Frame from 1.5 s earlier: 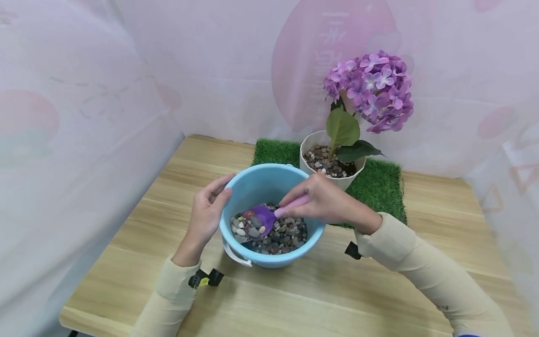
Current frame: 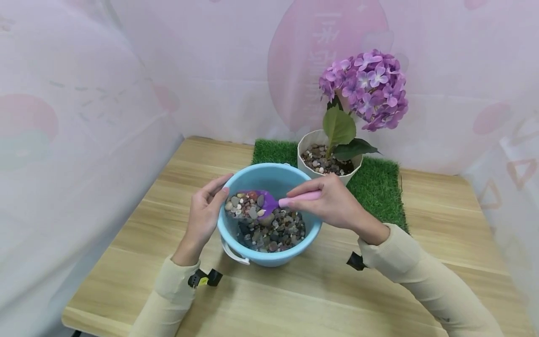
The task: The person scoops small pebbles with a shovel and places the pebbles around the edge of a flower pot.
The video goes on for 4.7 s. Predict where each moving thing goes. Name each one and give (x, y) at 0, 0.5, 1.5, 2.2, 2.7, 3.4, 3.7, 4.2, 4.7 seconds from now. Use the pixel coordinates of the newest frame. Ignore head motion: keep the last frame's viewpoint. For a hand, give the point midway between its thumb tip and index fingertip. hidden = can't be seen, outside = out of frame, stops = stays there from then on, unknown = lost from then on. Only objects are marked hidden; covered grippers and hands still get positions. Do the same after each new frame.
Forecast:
purple shovel with pink handle: (276, 204) (286, 200) (320, 193) (338, 191) (344, 182) (343, 172) (341, 170) (337, 161) (337, 158)
right hand: (279, 202) (291, 199) (326, 193) (345, 192) (350, 184) (346, 172) (341, 169) (338, 159) (340, 155)

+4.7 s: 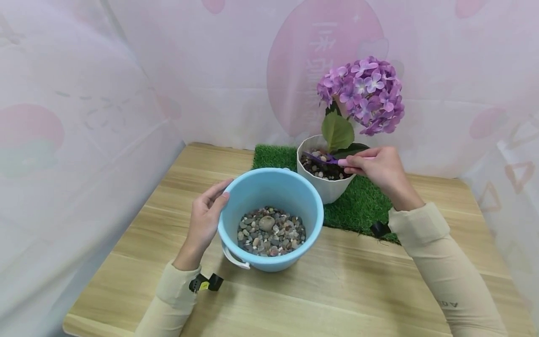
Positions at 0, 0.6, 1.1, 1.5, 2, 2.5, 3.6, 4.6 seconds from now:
purple shovel with pink handle: (336, 162) (334, 162) (337, 160) (337, 160) (337, 168) (335, 167) (338, 175) (309, 196)
right hand: (339, 159) (339, 158) (340, 155) (342, 157) (339, 167) (338, 164) (344, 175) (313, 197)

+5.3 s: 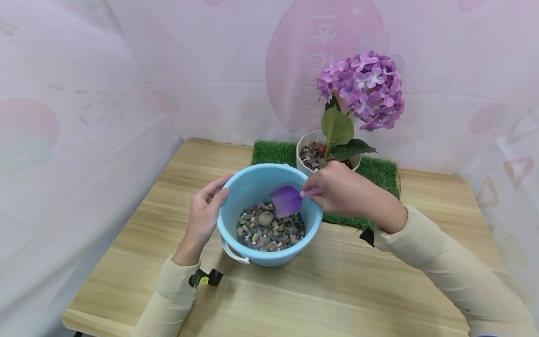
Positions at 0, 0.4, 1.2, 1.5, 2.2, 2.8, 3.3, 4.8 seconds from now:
purple shovel with pink handle: (300, 196) (295, 197) (290, 220) (284, 232) (278, 230) (271, 218) (279, 206) (312, 198)
right hand: (298, 198) (303, 200) (289, 217) (282, 227) (269, 228) (268, 216) (283, 203) (319, 196)

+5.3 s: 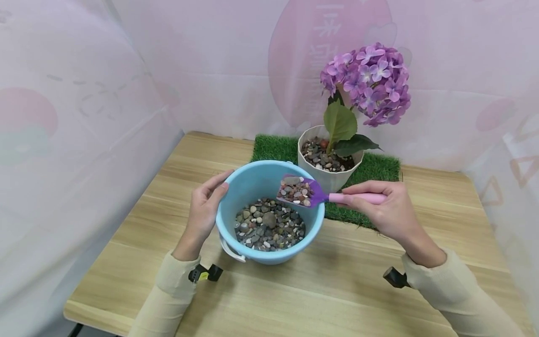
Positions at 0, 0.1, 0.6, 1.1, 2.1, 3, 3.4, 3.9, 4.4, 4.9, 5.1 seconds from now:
purple shovel with pink handle: (325, 198) (329, 197) (345, 194) (362, 194) (384, 182) (387, 161) (385, 154) (382, 148) stops
right hand: (334, 196) (337, 196) (356, 194) (373, 195) (393, 182) (391, 159) (389, 153) (383, 147) (378, 147) stops

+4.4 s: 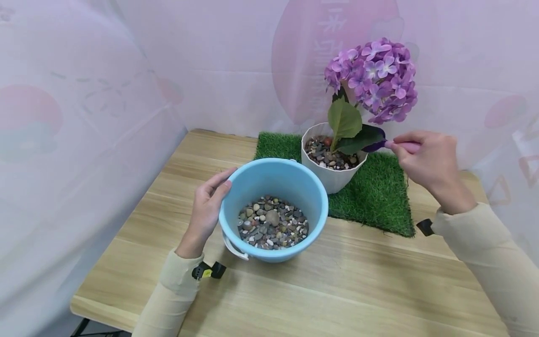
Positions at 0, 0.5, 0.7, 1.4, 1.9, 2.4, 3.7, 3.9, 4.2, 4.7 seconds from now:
purple shovel with pink handle: (385, 144) (384, 146) (386, 146) (394, 147) (392, 148) (418, 146) (307, 191) (298, 192) (290, 192) (280, 198)
right hand: (383, 145) (381, 148) (383, 149) (389, 154) (388, 156) (417, 152) (309, 195) (297, 195) (286, 194) (281, 199)

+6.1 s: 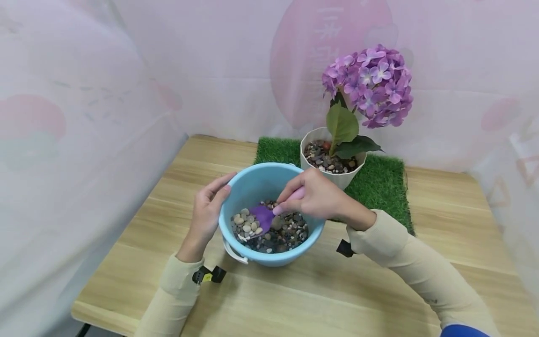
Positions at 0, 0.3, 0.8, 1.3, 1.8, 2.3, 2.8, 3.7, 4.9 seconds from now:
purple shovel with pink handle: (273, 213) (273, 209) (275, 203) (282, 199) (293, 196) (311, 193) (330, 184) (354, 165) (360, 162)
right hand: (271, 208) (275, 202) (278, 197) (288, 193) (300, 191) (317, 189) (338, 181) (362, 162) (364, 164)

